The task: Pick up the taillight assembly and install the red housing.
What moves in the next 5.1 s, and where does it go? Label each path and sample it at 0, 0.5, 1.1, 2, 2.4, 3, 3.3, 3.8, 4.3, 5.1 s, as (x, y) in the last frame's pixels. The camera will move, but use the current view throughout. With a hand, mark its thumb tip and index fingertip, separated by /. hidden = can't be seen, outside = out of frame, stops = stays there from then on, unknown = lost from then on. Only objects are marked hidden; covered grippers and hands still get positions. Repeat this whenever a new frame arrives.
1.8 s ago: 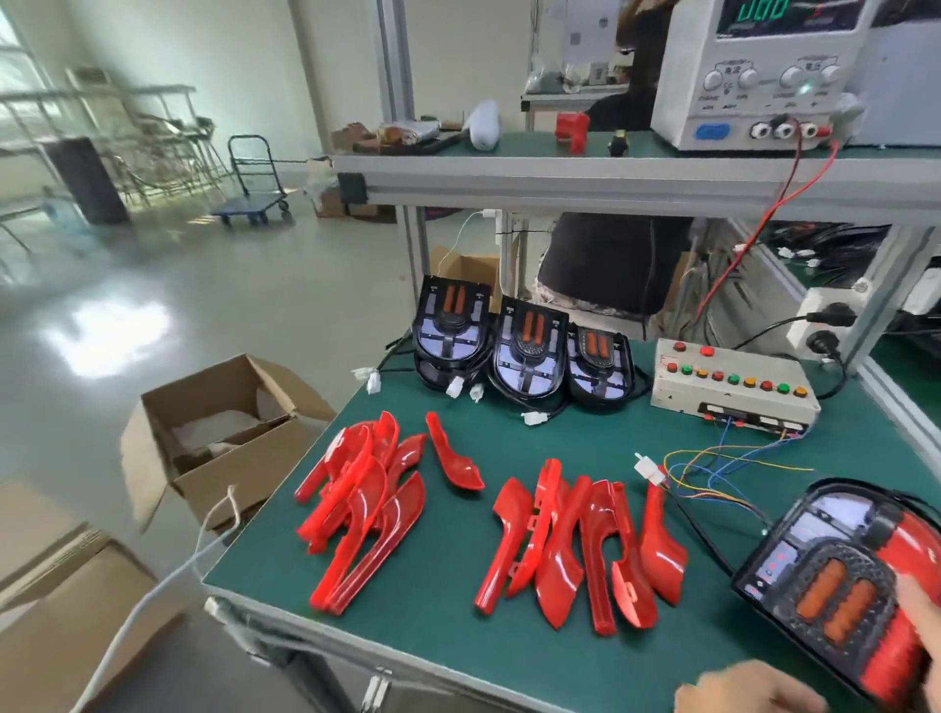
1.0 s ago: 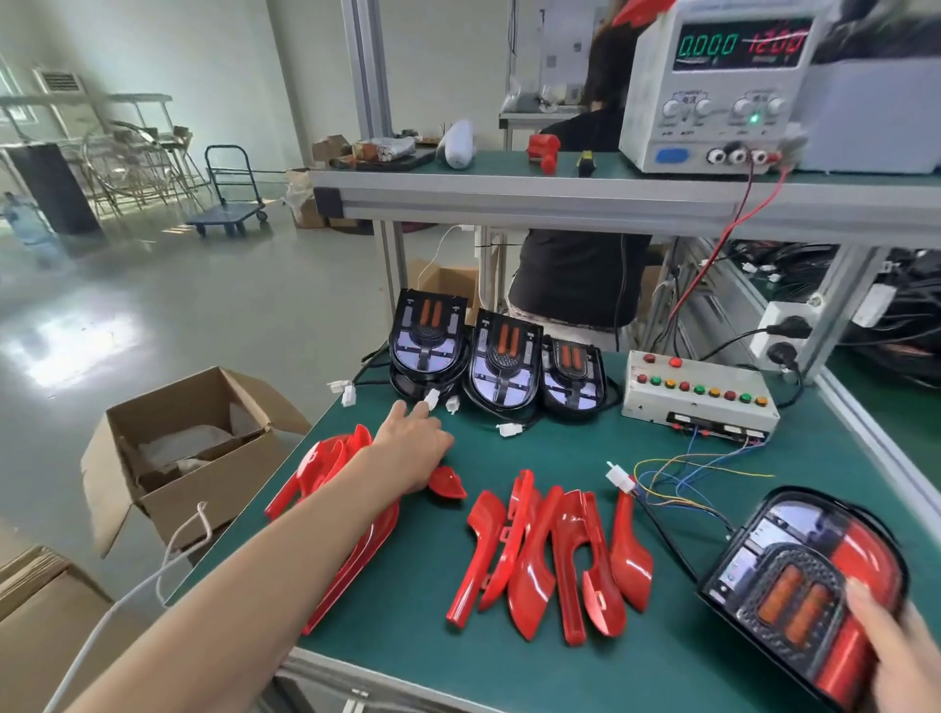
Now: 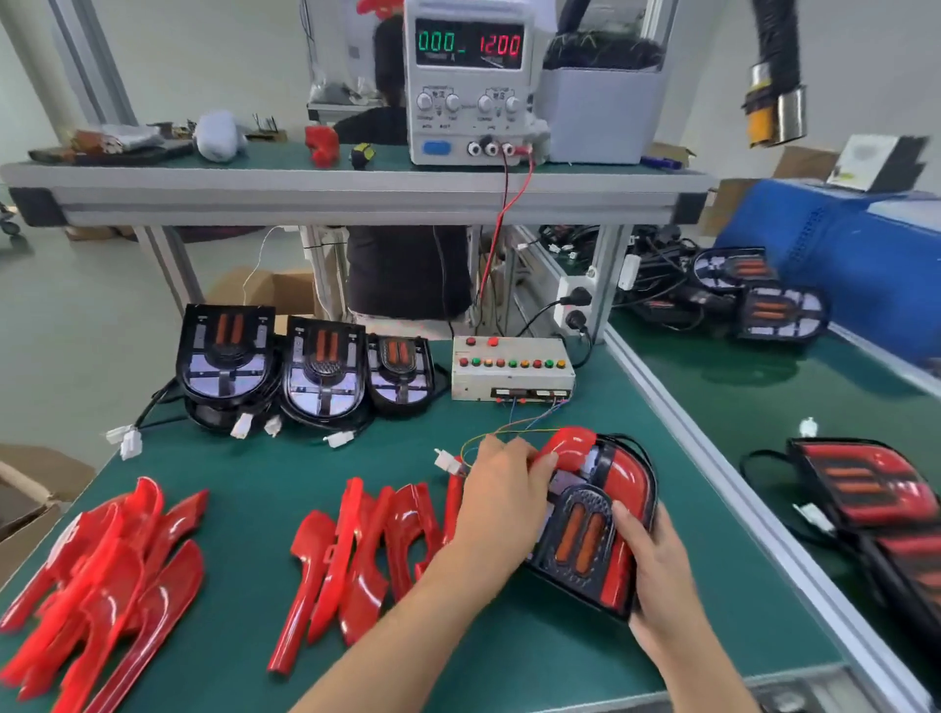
black taillight assembly with cable: (588, 526) (597, 526) (597, 526) (585, 527) (587, 532) (585, 517) (572, 512) (578, 510) (573, 508) (564, 516)
curved red housing piece: (556, 459) (567, 469) (565, 468) (547, 506) (550, 514) (545, 508) (533, 506) (537, 507) (533, 507) (522, 511)
left hand: (547, 448)/(532, 460) (563, 458)/(541, 480) (568, 466)/(551, 466) (560, 476)/(550, 468) (558, 484)/(542, 473) (548, 484)/(566, 496) (535, 488)/(552, 493) (532, 488)/(553, 491) (528, 490)/(544, 497) (531, 452)/(551, 487)
right hand: (608, 507)/(607, 484) (609, 507)/(609, 486) (608, 507)/(607, 486) (605, 509)/(604, 484) (610, 510)/(600, 486) (605, 469)/(591, 466) (653, 502)/(675, 494) (542, 559)/(538, 576) (530, 563)/(525, 580) (519, 580)/(520, 598)

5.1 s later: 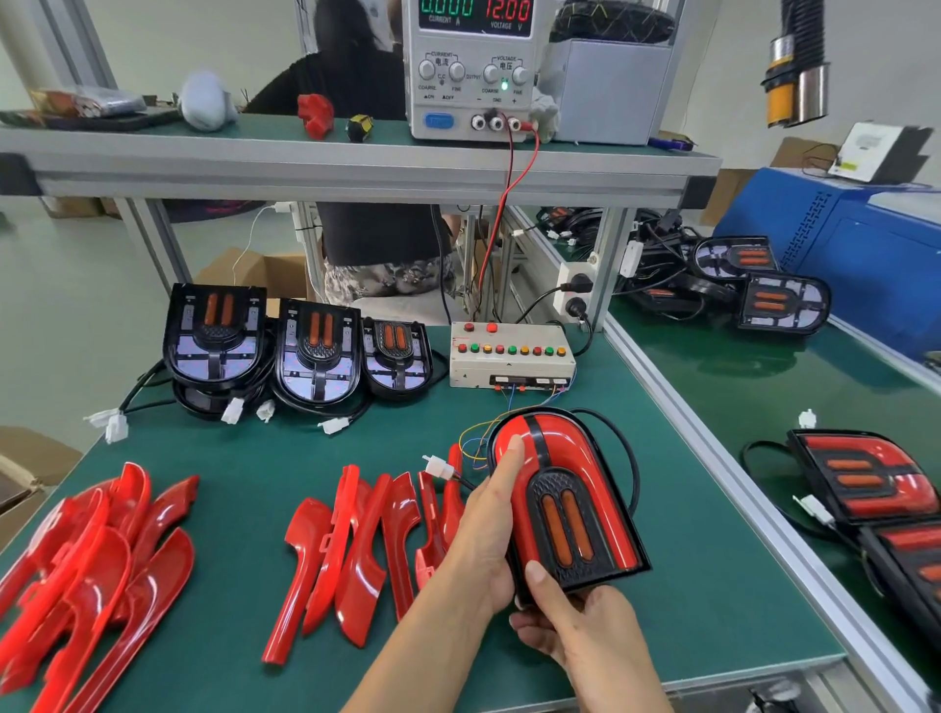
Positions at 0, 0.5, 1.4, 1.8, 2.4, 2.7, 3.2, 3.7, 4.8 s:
black taillight assembly with cable: (566, 506) (566, 503) (568, 500) (567, 501) (566, 497) (566, 496) (557, 499) (572, 522) (586, 520)
curved red housing piece: (522, 500) (517, 499) (518, 501) (517, 508) (520, 512) (521, 513) (521, 514) (541, 530) (548, 531)
left hand: (534, 440)/(553, 476) (517, 431)/(564, 467) (520, 433)/(552, 472) (531, 438)/(537, 479) (532, 439)/(532, 475) (531, 439)/(529, 472) (535, 440)/(542, 474) (556, 456)/(567, 485) (552, 465)/(565, 470)
right hand: (520, 571)/(520, 588) (522, 575)/(515, 588) (521, 576)/(515, 591) (518, 575)/(514, 591) (519, 576)/(513, 592) (519, 574)/(514, 590) (567, 554)/(576, 626) (519, 434)/(532, 459) (538, 434)/(543, 448)

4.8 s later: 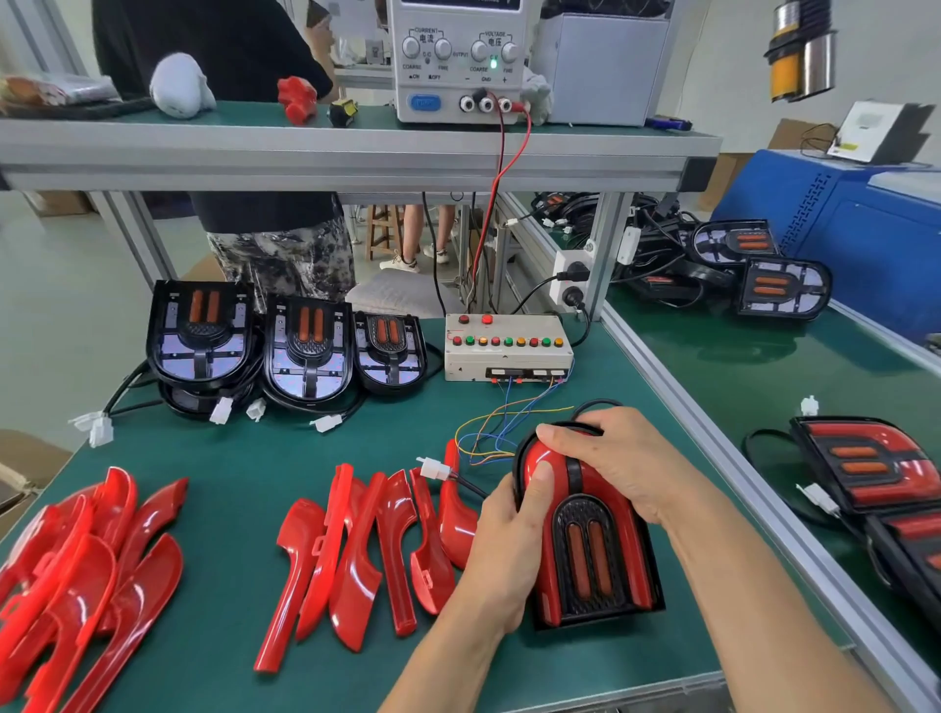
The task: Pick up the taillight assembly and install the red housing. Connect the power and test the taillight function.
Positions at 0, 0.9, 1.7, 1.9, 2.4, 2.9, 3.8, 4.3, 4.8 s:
black taillight assembly with cable: (587, 529) (607, 528) (635, 535) (644, 545) (631, 551) stops
curved red housing piece: (547, 529) (558, 511) (596, 520) (607, 528) hidden hidden hidden hidden hidden
coloured test wires with white connector: (493, 431) (493, 431) (493, 431) (493, 431) (493, 431) (532, 397) (529, 402) (509, 415) (499, 416)
left hand: (550, 461)/(564, 465) (582, 535)/(577, 497) (614, 528)/(614, 512) (627, 529)/(600, 520) (481, 481)/(491, 488) (522, 398)/(532, 402) (533, 411)/(533, 418) (516, 423)/(524, 421) (502, 427)/(516, 423)
right hand: (535, 429)/(541, 443) (563, 416)/(567, 449) (642, 561)/(658, 514) (657, 560)/(668, 538) (503, 473)/(495, 477) (491, 480)/(501, 474) (558, 439)/(556, 443) (540, 445)/(547, 477) (531, 442)/(552, 479)

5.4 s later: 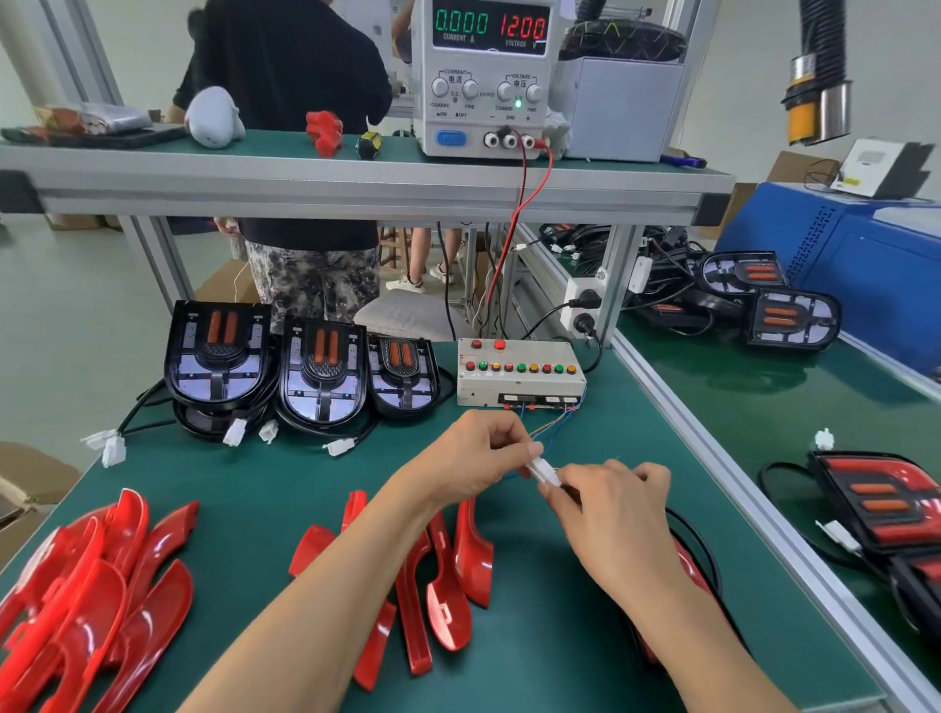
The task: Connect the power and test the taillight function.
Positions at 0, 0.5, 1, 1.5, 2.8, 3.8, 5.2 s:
black taillight assembly with cable: (688, 581) (688, 581) (688, 581) (643, 592) (623, 542) stops
curved red housing piece: hidden hidden (628, 583) (585, 587) (564, 549) (565, 548) (566, 541)
left hand: (538, 446)/(527, 459) (539, 458)/(526, 471) (529, 457)/(525, 469) (539, 477)/(535, 488) (495, 392)/(485, 365) (492, 399)/(498, 358) (529, 393)/(538, 362)
right hand: (543, 473)/(564, 508) (543, 481)/(561, 517) (728, 573)/(742, 593) (686, 619)/(677, 627) (657, 619)/(654, 602) (660, 618)/(656, 597) (665, 616)/(655, 593)

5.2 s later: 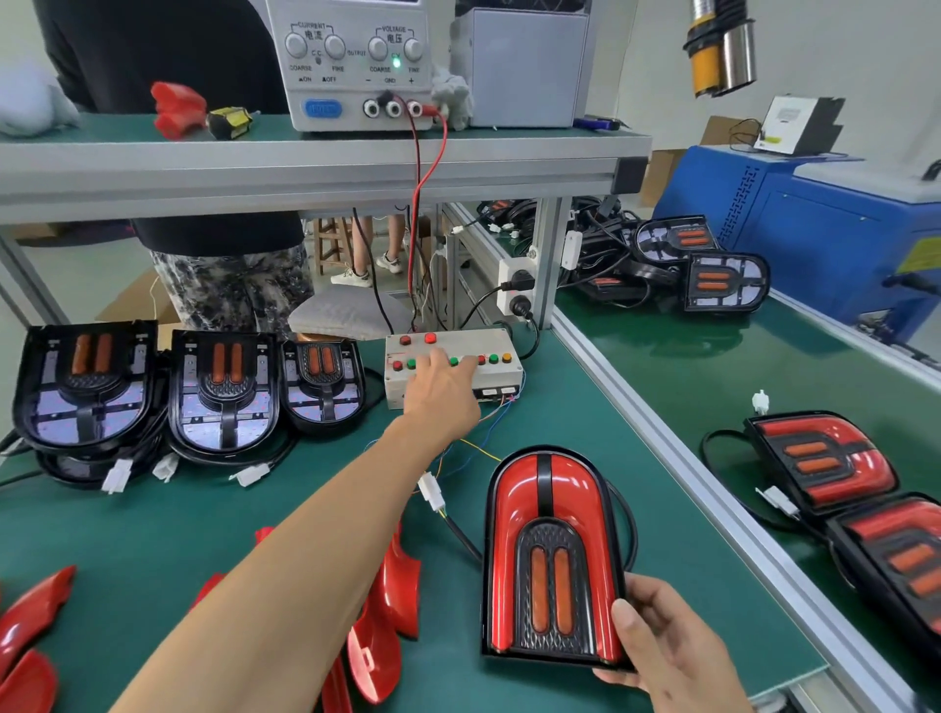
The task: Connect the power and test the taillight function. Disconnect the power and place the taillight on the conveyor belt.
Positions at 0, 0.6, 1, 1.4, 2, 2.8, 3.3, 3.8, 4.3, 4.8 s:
black taillight assembly with cable: (553, 559) (555, 556) (556, 556) (557, 556) (560, 555) (593, 576) (593, 576) (593, 576) (593, 576) (573, 582)
curved red housing piece: (506, 548) (505, 546) (506, 546) (506, 546) (512, 541) hidden hidden hidden (553, 548) (539, 550)
coloured test wires with white connector: (459, 448) (459, 448) (459, 448) (459, 448) (436, 460) (437, 461) (434, 466) (428, 458) (461, 448) (438, 478)
left hand: (461, 389)/(468, 354) (480, 394)/(491, 355) (477, 395)/(491, 354) (476, 398)/(492, 354) (432, 485)/(446, 477) (441, 452)/(444, 465) (438, 482)/(447, 465) (404, 457)/(428, 444) (437, 469)/(456, 419) (473, 569)/(482, 551)
right hand: (607, 622)/(598, 595) (610, 621)/(602, 596) (611, 619)/(603, 594) (610, 623)/(601, 594) (619, 581)/(600, 587) (437, 468)/(458, 493) (435, 474)/(460, 497) (434, 504)/(467, 514) (656, 577)/(674, 627) (626, 597)/(613, 623)

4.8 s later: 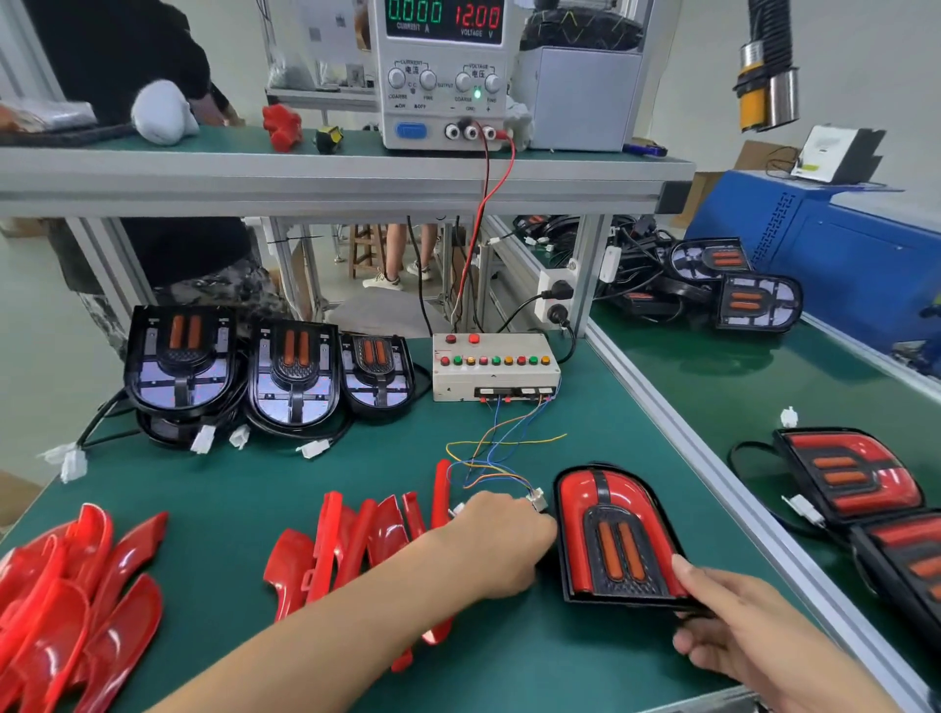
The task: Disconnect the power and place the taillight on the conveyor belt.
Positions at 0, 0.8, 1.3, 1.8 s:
black taillight assembly with cable: (620, 540) (660, 547) (638, 572) (650, 605)
curved red housing piece: (576, 531) (616, 518) (588, 543) (597, 565)
left hand: (516, 543)/(523, 529) (570, 518)/(570, 502) (559, 477)/(620, 526) (580, 495)/(631, 555)
right hand: (659, 571)/(644, 598) (713, 603)/(655, 592) (698, 644)/(665, 624) (668, 660)/(660, 602)

